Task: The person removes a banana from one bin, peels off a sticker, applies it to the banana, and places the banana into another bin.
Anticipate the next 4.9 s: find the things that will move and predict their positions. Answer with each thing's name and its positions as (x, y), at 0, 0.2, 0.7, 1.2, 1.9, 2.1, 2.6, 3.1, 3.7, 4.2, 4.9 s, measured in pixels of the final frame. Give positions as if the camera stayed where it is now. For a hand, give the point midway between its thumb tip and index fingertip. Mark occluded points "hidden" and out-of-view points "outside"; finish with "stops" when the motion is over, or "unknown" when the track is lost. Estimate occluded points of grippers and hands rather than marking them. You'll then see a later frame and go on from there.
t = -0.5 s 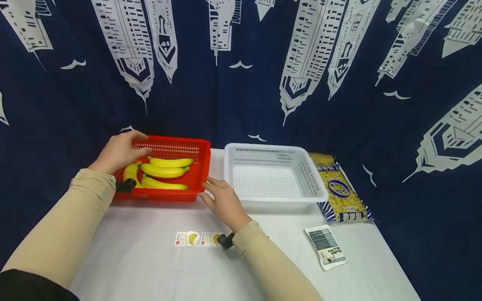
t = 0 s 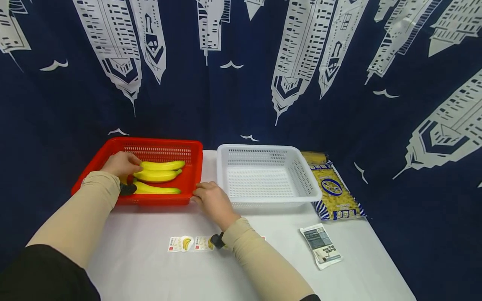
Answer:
yellow banana with green tips: (158, 176) (158, 176) (160, 177) (161, 178) (159, 168) (162, 165) (199, 208) (214, 253) (210, 256) stops
strip of banana stickers: (209, 244) (209, 244) (209, 244) (209, 244) (209, 244) (209, 244) (209, 244) (209, 244) (219, 241) (220, 239) (218, 235)
white sticker with banana picture: (181, 244) (181, 244) (181, 244) (181, 244) (181, 244) (181, 244) (181, 244) (185, 237) (191, 228) stops
left hand: (148, 167) (149, 172) (149, 177) (150, 179) (151, 167) (154, 165) (184, 207) (201, 249) (199, 252) (197, 230) (194, 224)
right hand: (197, 196) (197, 195) (196, 195) (196, 196) (198, 196) (205, 193) (243, 192) (247, 229) (246, 228) (244, 220) (219, 222)

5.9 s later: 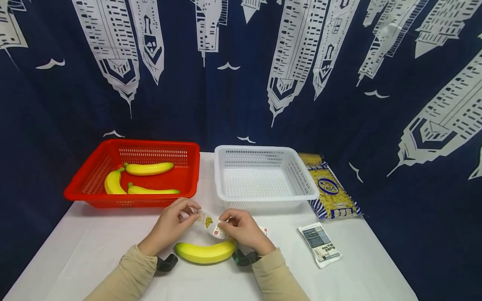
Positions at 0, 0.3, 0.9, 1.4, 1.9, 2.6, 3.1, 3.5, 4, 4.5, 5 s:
strip of banana stickers: (220, 232) (220, 230) (215, 230) (212, 230) (212, 230) (216, 223) (221, 221) (223, 220) (220, 216) (219, 213) (235, 223)
white sticker with banana picture: (205, 220) (206, 227) (207, 225) (207, 225) (206, 226) (202, 212) (202, 213) (199, 211) (210, 217) (214, 223) (208, 233)
left hand: (205, 214) (208, 220) (214, 227) (211, 225) (208, 225) (204, 221) (201, 219) (197, 217) (202, 223) (207, 231) (208, 229)
right hand: (223, 225) (222, 222) (217, 223) (216, 226) (217, 224) (224, 218) (230, 216) (232, 216) (226, 213) (223, 215) (220, 229)

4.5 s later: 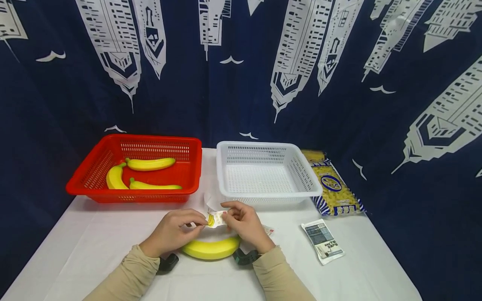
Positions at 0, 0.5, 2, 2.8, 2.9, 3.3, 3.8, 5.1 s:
strip of banana stickers: (221, 209) (237, 221) stops
white sticker with banana picture: (216, 219) (211, 229) (210, 248) (211, 244) (210, 244) stops
left hand: (210, 227) (211, 225) (208, 247) (209, 243) (209, 244) (213, 249) stops
right hand: (226, 212) (222, 226) (220, 246) (218, 239) (219, 238) (219, 237) (219, 243) (215, 251)

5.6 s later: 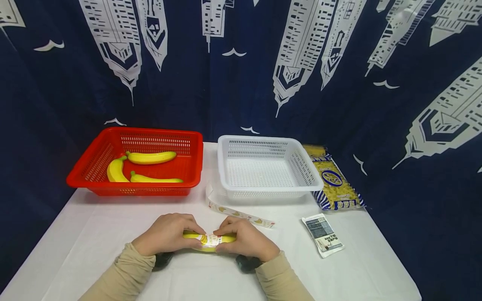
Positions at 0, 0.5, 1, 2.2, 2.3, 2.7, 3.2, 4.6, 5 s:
yellow banana with green tips: (209, 242) (209, 241) (210, 240) (233, 245) (237, 246) (247, 248) (253, 234) (245, 169) (244, 167)
white sticker with banana picture: (210, 240) (210, 240) (210, 238) (234, 244) (238, 244) (249, 246) (256, 233) (246, 167) (245, 165)
left hand: (209, 241) (206, 240) (205, 238) (222, 190) (225, 189) (229, 187) stops
right hand: (219, 243) (223, 242) (226, 240) (250, 247) (254, 248) (264, 249) (273, 236) (259, 170) (259, 169)

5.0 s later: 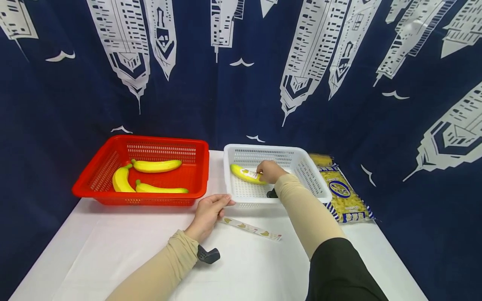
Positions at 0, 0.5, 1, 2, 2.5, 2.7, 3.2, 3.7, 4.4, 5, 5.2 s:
left hand: (237, 198) (237, 198) (237, 197) (221, 179) (152, 123) (144, 131) (145, 152) (150, 162) (156, 174) stops
right hand: (265, 178) (267, 169) (266, 167) (258, 162) (222, 180) (206, 192) (204, 195) stops

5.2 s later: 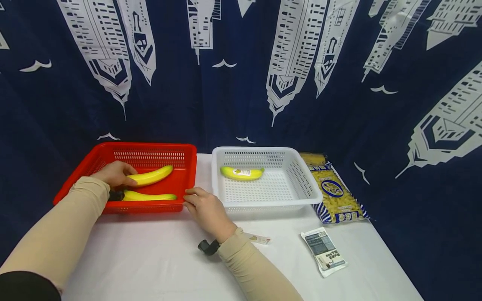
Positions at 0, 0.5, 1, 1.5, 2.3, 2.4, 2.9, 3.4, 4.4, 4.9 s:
yellow banana with green tips: (150, 178) (140, 174) (140, 170) (179, 213) (203, 256) (203, 257) stops
strip of banana stickers: (255, 238) (255, 238) (255, 238) (255, 238) (255, 238) (255, 238) (255, 238) (222, 230) (213, 235) (225, 229)
left hand: (143, 181) (134, 177) (137, 172) (169, 213) (191, 254) (191, 255) (192, 257) (195, 250) (201, 222) (208, 226)
right hand: (188, 201) (186, 200) (187, 196) (221, 194) (240, 241) (241, 242) (232, 223) (229, 227) (221, 233) unknown

